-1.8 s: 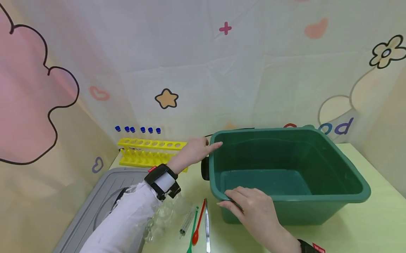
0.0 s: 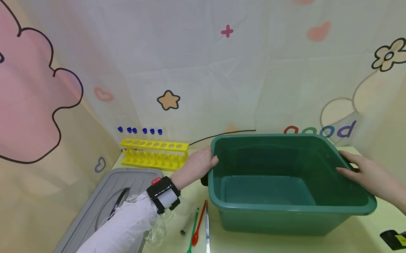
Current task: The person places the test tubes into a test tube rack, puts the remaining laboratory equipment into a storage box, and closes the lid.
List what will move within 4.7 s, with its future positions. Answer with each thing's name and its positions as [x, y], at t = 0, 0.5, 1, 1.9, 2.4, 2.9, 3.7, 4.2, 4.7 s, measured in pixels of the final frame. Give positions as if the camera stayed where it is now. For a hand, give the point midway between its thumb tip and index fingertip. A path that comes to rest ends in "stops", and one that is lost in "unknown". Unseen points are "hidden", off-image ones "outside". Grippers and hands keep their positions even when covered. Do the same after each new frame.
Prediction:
clear wide-mouth glass bottle: [168, 192] [168, 192] [168, 192] [170, 194] [169, 194] [170, 179] [197, 148] [210, 138] [235, 144]
left hand: [216, 156] [209, 154] [182, 172] [178, 178] [178, 179] [177, 164] [203, 138] [215, 126] [238, 132]

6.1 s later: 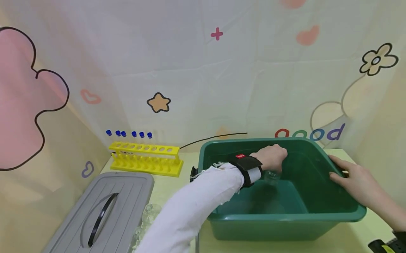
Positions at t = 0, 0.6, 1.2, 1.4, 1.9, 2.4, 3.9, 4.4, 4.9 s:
clear wide-mouth glass bottle: [273, 174] [285, 180] [288, 182] stops
left hand: [276, 164] [289, 169] [290, 170] [291, 171] [291, 169] [293, 167] [243, 139] [193, 150] [169, 175]

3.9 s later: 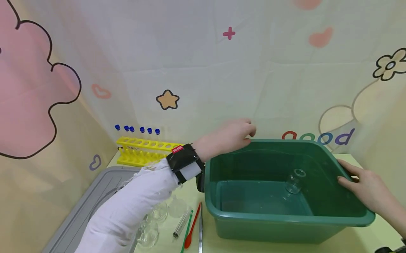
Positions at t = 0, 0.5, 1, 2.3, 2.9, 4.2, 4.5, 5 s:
small round glass flask: [159, 212] [159, 212] [159, 212] [158, 210] [157, 204] [192, 147] [217, 146] [257, 162]
left hand: [252, 139] [201, 148] [176, 171] [165, 200] [164, 195] [199, 141] [222, 139] [261, 154]

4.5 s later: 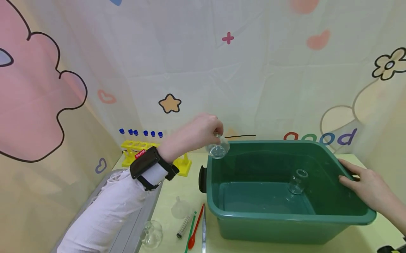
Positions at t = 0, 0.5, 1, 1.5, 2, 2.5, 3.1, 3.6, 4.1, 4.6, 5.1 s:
small round glass flask: [218, 146] [257, 162] [280, 178] [290, 188] [296, 195] [301, 198] stops
left hand: [223, 140] [261, 154] [284, 170] [290, 174] [299, 183] [306, 186] [307, 186] [307, 178] [283, 154] [240, 146] [200, 158]

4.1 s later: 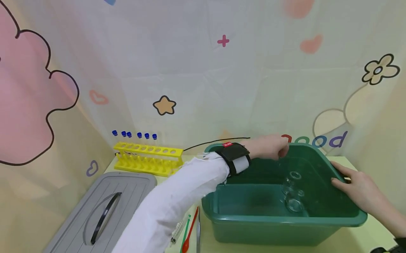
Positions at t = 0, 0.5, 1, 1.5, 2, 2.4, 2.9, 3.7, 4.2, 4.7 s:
small round glass flask: [145, 238] [145, 238] [145, 238] [145, 238] [145, 238] [144, 238] [144, 235] [142, 199] [154, 183] [171, 163]
left hand: [278, 156] [235, 148] [194, 160] [160, 196] [152, 224] [152, 227] [150, 223] [149, 190] [160, 176] [177, 157]

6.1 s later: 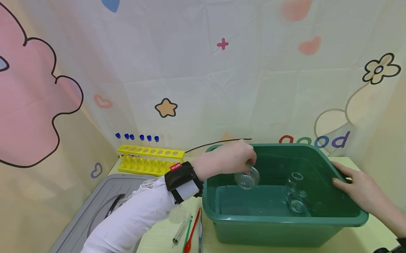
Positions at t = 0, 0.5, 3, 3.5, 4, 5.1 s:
small round glass flask: [247, 176] [266, 187] hidden [308, 214] stops
left hand: [250, 167] [270, 178] [312, 200] [294, 170] [259, 153] [188, 170]

